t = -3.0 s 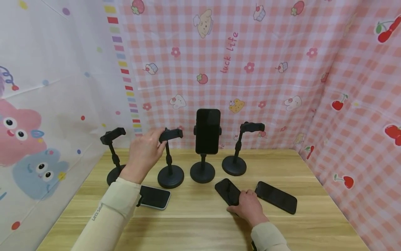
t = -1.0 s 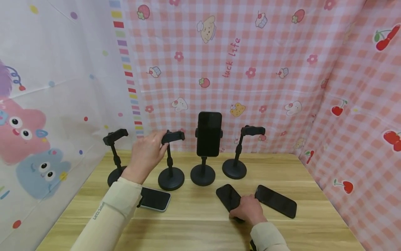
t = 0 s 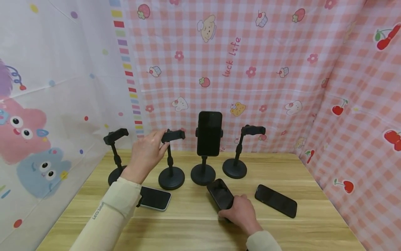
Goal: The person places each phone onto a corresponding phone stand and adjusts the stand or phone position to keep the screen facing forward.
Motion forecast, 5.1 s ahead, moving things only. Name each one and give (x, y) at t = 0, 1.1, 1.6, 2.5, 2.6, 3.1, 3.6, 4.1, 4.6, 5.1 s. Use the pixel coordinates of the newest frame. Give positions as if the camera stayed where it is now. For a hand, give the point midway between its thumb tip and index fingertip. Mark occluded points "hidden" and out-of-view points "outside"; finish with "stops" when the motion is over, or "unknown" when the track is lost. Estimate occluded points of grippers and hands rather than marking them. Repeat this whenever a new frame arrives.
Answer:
black smartphone: (222, 197) (203, 188) (197, 182) (189, 165) (187, 162) (182, 150) (175, 143) (171, 139) (172, 136) (171, 136)
right hand: (225, 204) (207, 194) (201, 186) (190, 171) (188, 169) (182, 157) (175, 152) (173, 147) (173, 144) (172, 143)

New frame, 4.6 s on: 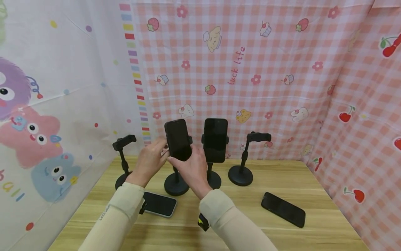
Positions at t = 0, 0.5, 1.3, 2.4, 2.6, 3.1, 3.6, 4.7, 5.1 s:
right hand: (180, 149) (178, 149) (177, 148) (178, 143) (181, 140) (183, 139) (183, 138) (184, 139) (186, 141)

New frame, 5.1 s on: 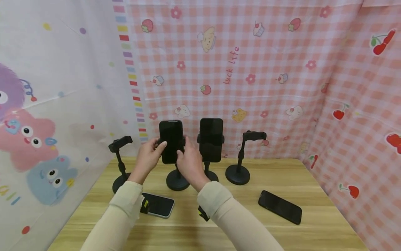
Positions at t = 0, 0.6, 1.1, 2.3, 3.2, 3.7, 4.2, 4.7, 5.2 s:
left hand: (165, 139) (163, 148) (166, 152) (168, 168) (172, 185) (169, 197) (170, 200) stops
right hand: (182, 141) (182, 146) (180, 157) (212, 173) (238, 162) (245, 153) (242, 144) (237, 146) (240, 149)

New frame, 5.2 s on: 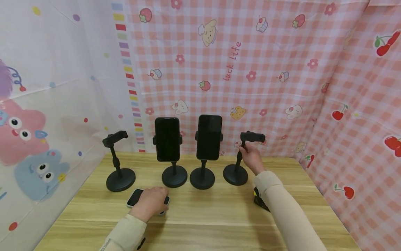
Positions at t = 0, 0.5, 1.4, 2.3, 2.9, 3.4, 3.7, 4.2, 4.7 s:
right hand: (237, 148) (239, 150) (245, 140) (246, 142) (246, 142) (246, 141) (246, 141) (246, 138) (253, 140)

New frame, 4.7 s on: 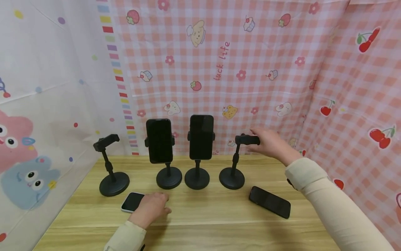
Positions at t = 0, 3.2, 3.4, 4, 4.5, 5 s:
black smartphone: (269, 202) (269, 202) (269, 202) (268, 202) (266, 200) (262, 197)
left hand: (168, 204) (171, 205) (171, 205) (173, 205) (174, 205) (176, 204)
right hand: (245, 138) (269, 201) (268, 202) (269, 205) (265, 203) (259, 199)

